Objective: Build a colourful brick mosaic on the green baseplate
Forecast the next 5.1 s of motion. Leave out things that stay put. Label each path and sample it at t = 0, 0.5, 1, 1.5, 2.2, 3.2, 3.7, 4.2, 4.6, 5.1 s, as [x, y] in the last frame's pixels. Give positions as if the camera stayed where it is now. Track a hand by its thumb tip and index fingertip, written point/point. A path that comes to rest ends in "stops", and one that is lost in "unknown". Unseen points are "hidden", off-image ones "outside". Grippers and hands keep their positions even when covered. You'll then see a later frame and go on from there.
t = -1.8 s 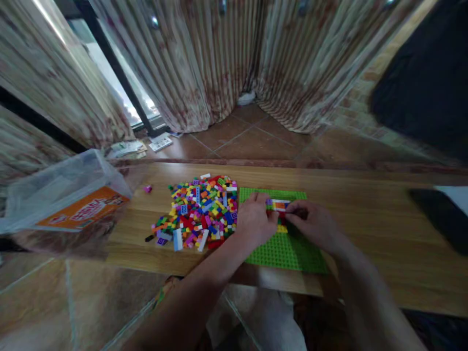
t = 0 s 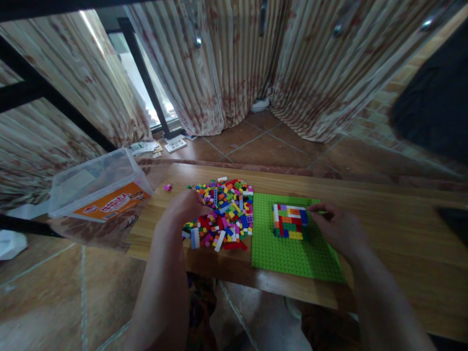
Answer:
light blue brick: hidden hidden [295, 220] [317, 219] [306, 224] stops
left hand: [209, 212]/[199, 214] [210, 208]/[205, 208] [301, 219]/[298, 209] [298, 213]/[298, 209] [290, 212]/[292, 209] [288, 213]/[292, 212] [289, 214]/[294, 213] [302, 234]/[306, 229] [300, 239]/[304, 229] [300, 235]/[306, 228]
right hand: [310, 212]/[308, 213] [318, 210]/[313, 211] [291, 230]/[289, 217] [315, 225]/[313, 218] [305, 231]/[301, 219] [303, 223]/[310, 227] [307, 218]/[309, 227] [304, 217]/[306, 225] [300, 215]/[306, 225] [307, 212]/[309, 226]

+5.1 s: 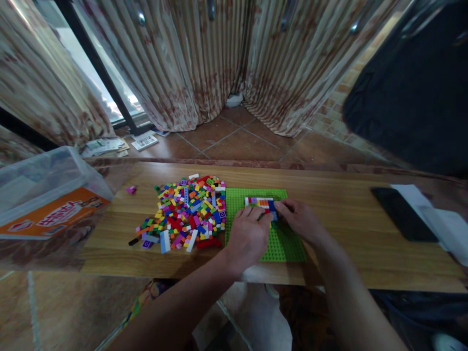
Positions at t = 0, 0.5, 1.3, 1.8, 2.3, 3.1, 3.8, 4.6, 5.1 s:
lavender brick: hidden hidden hidden [223, 213] [242, 215] [273, 219] stops
left hand: [268, 225]/[274, 218] [204, 175]/[209, 171] [184, 172]/[188, 168] [191, 174]/[195, 170] [244, 205]/[246, 207] [253, 202]/[257, 205] [252, 202]/[256, 205] [247, 200]/[253, 203] [234, 188]/[238, 190]
right hand: [274, 203]/[277, 215] [278, 196]/[276, 204] [227, 219]/[223, 217] [221, 214]/[217, 213] [243, 208]/[238, 204] [271, 219]/[269, 217] [272, 212]/[273, 211] [267, 212]/[275, 218] [272, 202]/[276, 216]

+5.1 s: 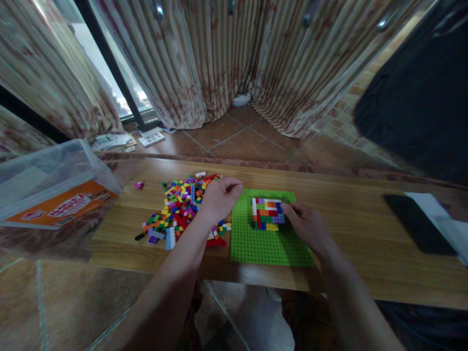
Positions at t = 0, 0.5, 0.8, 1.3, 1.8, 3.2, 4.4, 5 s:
long white brick: [195, 240] [195, 240] [195, 240] [196, 238] [227, 210] [263, 205] [270, 224] [268, 223]
left hand: [241, 188]/[245, 190] [163, 157]/[165, 157] [161, 160]/[162, 159] [169, 163]/[170, 162] [227, 191]/[225, 200] [219, 190]/[218, 201] [251, 212]/[252, 213] [262, 219]/[251, 212]
right hand: [280, 204]/[283, 219] [241, 216]/[241, 221] [193, 252]/[197, 226] [193, 246]/[193, 234] [233, 198]/[230, 206] [271, 200]/[270, 197] [276, 224]/[274, 226] [273, 223]/[271, 226]

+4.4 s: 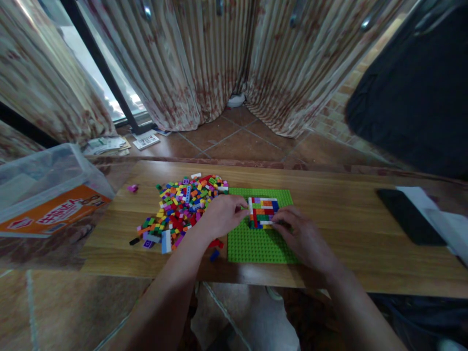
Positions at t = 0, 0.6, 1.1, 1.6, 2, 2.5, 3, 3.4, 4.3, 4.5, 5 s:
small magenta brick: hidden hidden hidden hidden hidden hidden hidden hidden [209, 215] [224, 206] [284, 197]
left hand: [248, 211]/[249, 213] [259, 219]/[248, 212] [259, 218]/[248, 215] [258, 218]/[248, 213] [235, 197]/[232, 202] [233, 197]/[231, 203] [221, 191]/[224, 199] [211, 185]/[215, 191] [203, 184]/[208, 189] [208, 188]/[213, 192] [223, 198]/[227, 199]
right hand: [273, 223]/[271, 225] [269, 222]/[268, 225] [270, 215]/[277, 222] [272, 213]/[278, 220] [249, 222]/[254, 230] [240, 228]/[245, 235] [225, 250]/[225, 255] [228, 235]/[223, 238] [215, 217]/[211, 217] [226, 210]/[225, 209] [285, 198]/[284, 195]

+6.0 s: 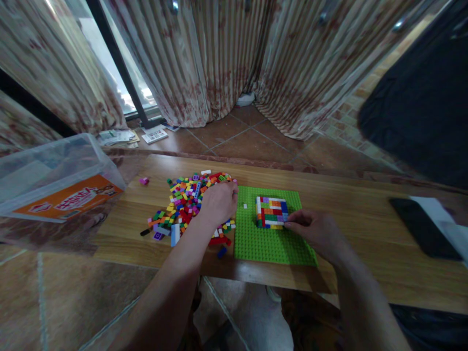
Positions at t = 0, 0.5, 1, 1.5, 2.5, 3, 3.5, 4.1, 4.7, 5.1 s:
left hand: [233, 195]/[237, 197] [236, 192]/[243, 196] [242, 194]/[248, 196] [257, 206]/[267, 203] [268, 212]/[281, 204] [263, 209]/[270, 204] [260, 210]/[270, 208] [259, 209]/[268, 209] [258, 212]/[263, 203] [259, 213]/[264, 204]
right hand: [284, 223]/[286, 224] [287, 223]/[287, 221] [285, 222]/[288, 220] [287, 207]/[285, 209] [275, 211]/[273, 209] [292, 215]/[294, 218] [272, 216]/[267, 210] [271, 205]/[265, 205] [277, 208]/[273, 206] [279, 207]/[270, 202]

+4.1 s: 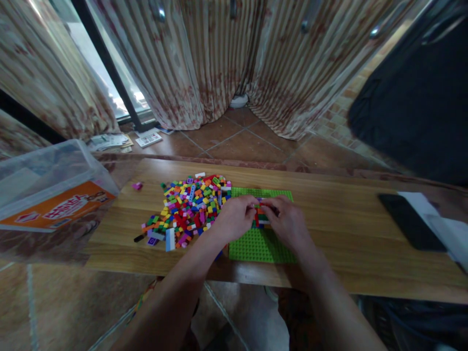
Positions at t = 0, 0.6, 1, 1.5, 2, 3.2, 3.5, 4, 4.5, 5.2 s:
left hand: [253, 210]/[262, 210] [253, 213]/[257, 204] [253, 214]/[258, 205] [253, 213]/[259, 205] [254, 214]/[258, 204] [253, 214]/[259, 206] [253, 213]/[259, 206] [253, 213]/[258, 205] [253, 213]/[258, 206] [234, 202]/[235, 198]
right hand: [265, 206]/[259, 206] [271, 208]/[267, 207] [273, 207]/[264, 202] [272, 208]/[267, 204] [272, 208]/[272, 208] [280, 225]/[280, 226] [280, 227]/[282, 224] [281, 221]/[284, 222] [281, 220]/[285, 222] [282, 207]/[281, 209]

